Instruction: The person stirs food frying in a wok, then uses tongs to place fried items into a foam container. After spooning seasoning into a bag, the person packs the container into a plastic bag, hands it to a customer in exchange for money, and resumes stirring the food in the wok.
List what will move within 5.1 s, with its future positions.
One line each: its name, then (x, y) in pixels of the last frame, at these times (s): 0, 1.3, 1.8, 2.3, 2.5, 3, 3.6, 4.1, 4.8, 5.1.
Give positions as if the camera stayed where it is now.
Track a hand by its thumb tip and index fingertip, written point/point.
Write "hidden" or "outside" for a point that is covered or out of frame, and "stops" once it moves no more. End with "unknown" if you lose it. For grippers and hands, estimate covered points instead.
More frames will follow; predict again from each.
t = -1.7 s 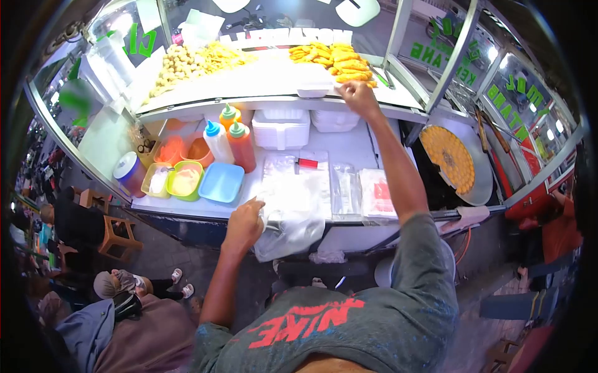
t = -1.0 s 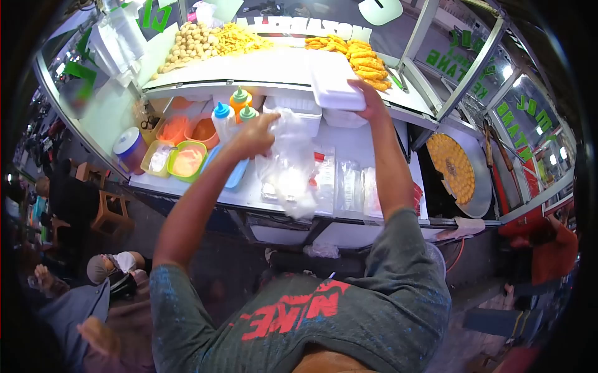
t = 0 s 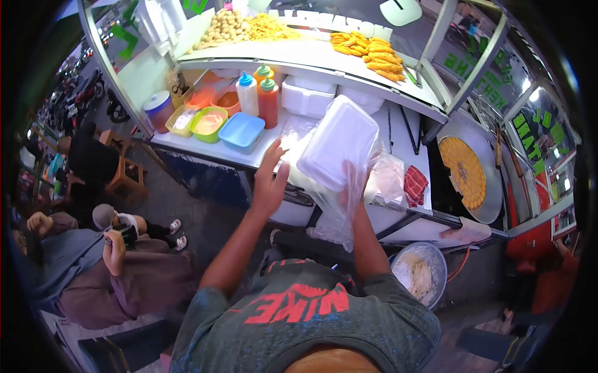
white foam food container: (338, 143) (299, 130) (291, 129) (279, 119) (266, 111) hidden hidden (278, 118) (281, 130) (291, 128)
clear plastic carrier bag: (336, 182) (282, 130) (279, 130) (271, 118) (259, 105) (268, 94) (269, 104) (270, 113) (274, 121) (285, 117)
small sauce sachet: hidden hidden (351, 135) (274, 116) (266, 110) hidden hidden (285, 118) (289, 127) (285, 125)
thin bamboo skewer: hidden hidden hidden hidden hidden hidden (166, 73) (193, 79) (264, 103) hidden
left hand: (287, 165)/(287, 145) (250, 130)/(242, 107) (257, 140)/(251, 115) (253, 140)/(251, 109) (251, 139)/(251, 111) (245, 152)/(246, 139) (239, 142)/(244, 127) (252, 124)/(254, 108) (250, 114)/(249, 105) (263, 108)/(267, 103)
right hand: (340, 171)/(346, 156) (330, 138)/(331, 129) (347, 140)/(348, 139) (315, 107)/(313, 101) (229, 52)/(226, 46) (171, 72)/(174, 71) (163, 67)/(167, 65) (248, 18)/(248, 21) (294, 109)/(306, 90) (309, 99)/(321, 81)

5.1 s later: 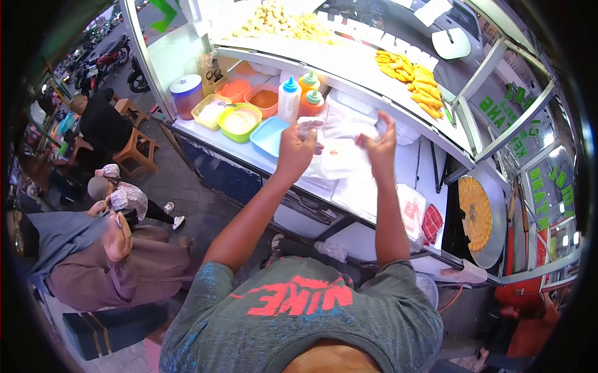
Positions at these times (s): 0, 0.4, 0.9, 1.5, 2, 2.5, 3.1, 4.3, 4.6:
white foam food container: (340, 157) (318, 174) (236, 236) (222, 245) (185, 232) (114, 188) hidden hidden hidden
clear plastic carrier bag: (336, 145) (315, 159) (226, 222) (212, 235) (164, 228) (105, 186) hidden hidden hidden
small sauce sachet: (334, 152) (279, 198) (226, 244) (211, 255) (184, 245) (114, 191) hidden hidden hidden
folded purple banknote: hidden (104, 250) (104, 250) (125, 250) (98, 218) (316, 236) (307, 218) hidden hidden
metal cash drawer: hidden hidden (278, 249) (278, 249) (298, 222) (309, 207) (304, 203) (300, 210) (299, 207)
left hand: (316, 130)/(322, 125) (296, 128)/(326, 113) (207, 237)/(216, 227) (198, 262)/(208, 237) (179, 261)/(181, 234) (306, 202)/(307, 202) (300, 204)/(301, 205) (290, 227)/(292, 230) (300, 210)/(302, 213)
right hand: (363, 130)/(378, 112) (324, 123)/(314, 72) (162, 174)/(177, 194) (125, 204)/(140, 219) (91, 196)/(106, 189) (320, 240)/(320, 237) (314, 232)/(315, 230) (279, 274)/(278, 274) (286, 268)/(285, 269)

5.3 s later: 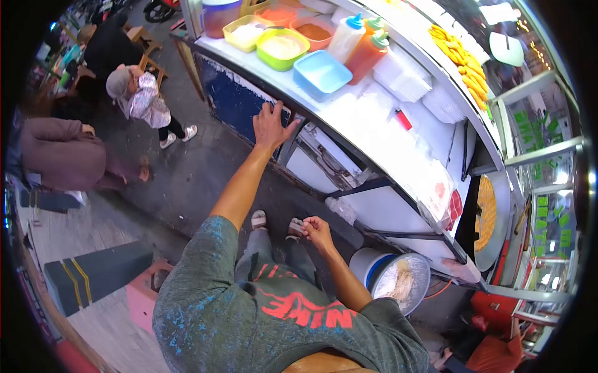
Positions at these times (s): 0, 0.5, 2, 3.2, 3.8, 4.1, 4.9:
dark blue cabinet door with pale inner side: (238, 104) (202, 120) (168, 140) (184, 132) (192, 129) (212, 122) (235, 98)
left hand: (293, 120)/(281, 102) (192, 159)/(184, 151) (129, 170)/(121, 162) (154, 165)/(154, 155) (177, 168)/(174, 155) (213, 162)/(208, 147) (293, 118)/(267, 102)
right hand: (305, 223)/(304, 222) (254, 146)/(257, 144) (329, 98)/(339, 84) (333, 159)/(333, 156) (339, 153)/(337, 149) (351, 140)/(347, 137) (338, 160)/(334, 160)

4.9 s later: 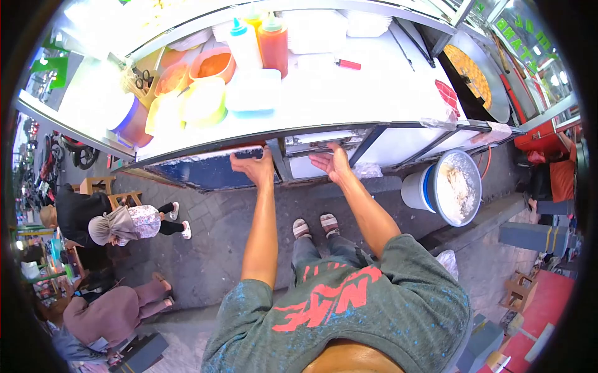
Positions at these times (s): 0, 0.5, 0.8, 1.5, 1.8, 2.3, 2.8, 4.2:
dark blue cabinet door with pale inner side: (207, 171) (213, 169) (235, 170) stops
wire skimmer with wooden handle: hidden hidden hidden (515, 62) (515, 62) (515, 62) (522, 57) (495, 90)
left hand: (266, 147)/(234, 153) (267, 154)/(239, 153) (328, 194)/(322, 193) (483, 173)/(481, 175) (456, 99)/(453, 87) (488, 150)/(485, 161) (460, 255)/(458, 255) (483, 245)/(481, 245)
right hand: (329, 144)/(325, 147) (378, 249)/(381, 248) (398, 262)/(398, 271) (484, 212)/(484, 210) (517, 189)/(517, 193) (533, 80)/(525, 80) (527, 70)/(523, 68) (502, 109)/(500, 105)

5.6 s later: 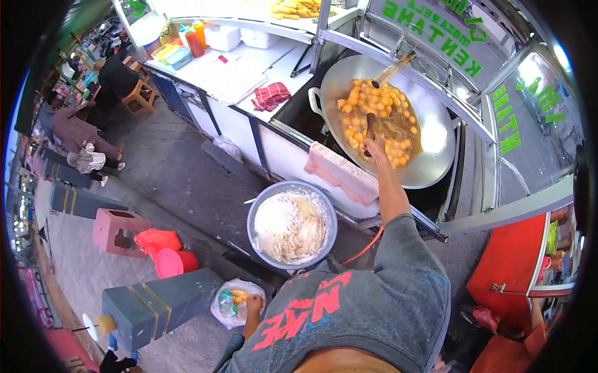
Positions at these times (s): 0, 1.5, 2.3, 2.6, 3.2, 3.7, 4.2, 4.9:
wire skimmer with wooden handle: (370, 121) (379, 126) (402, 170) (440, 159) (374, 120) (385, 162) (431, 155) (374, 135)
left hand: (260, 294)/(262, 295) (260, 292)/(262, 295) (263, 284)/(258, 281) (266, 285)/(263, 287) (265, 283)/(258, 280) (269, 279)/(268, 285) (259, 286)/(258, 289) (260, 279)/(261, 278)
right hand: (364, 141)/(366, 138) (371, 146)/(373, 142) (414, 217)/(413, 195) (442, 192)/(447, 175) (373, 145)/(374, 139) (401, 211)/(402, 188) (431, 178)/(433, 169) (380, 169)/(384, 155)

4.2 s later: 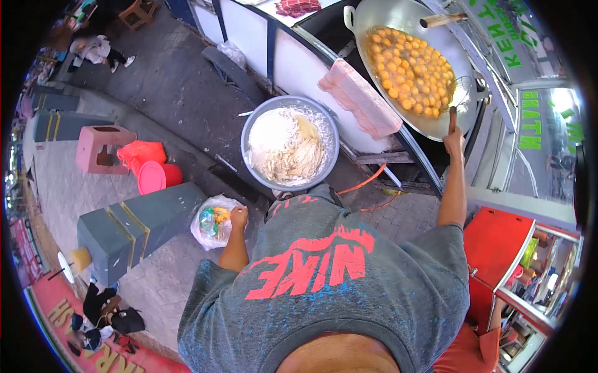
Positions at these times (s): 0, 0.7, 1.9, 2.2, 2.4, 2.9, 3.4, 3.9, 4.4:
wire skimmer with wooden handle: (453, 114) (408, 72) (415, 63) (415, 76) (415, 100) (465, 121) (415, 61) (424, 105) (459, 117)
left hand: (246, 206)/(245, 209) (249, 197)/(250, 197) (254, 228)/(254, 232) (255, 201)/(256, 211) (253, 181)/(256, 193) (253, 219)/(247, 222) (248, 219)/(253, 225) (257, 188)/(254, 197) (257, 222)/(254, 226)
right hand: (450, 135)/(453, 128) (406, 106)/(413, 93) (407, 82)/(407, 78) (412, 115)/(422, 98) (415, 148)/(424, 127) (459, 147)/(466, 135) (407, 80)/(408, 77) (427, 158)/(434, 136) (453, 140)/(457, 132)

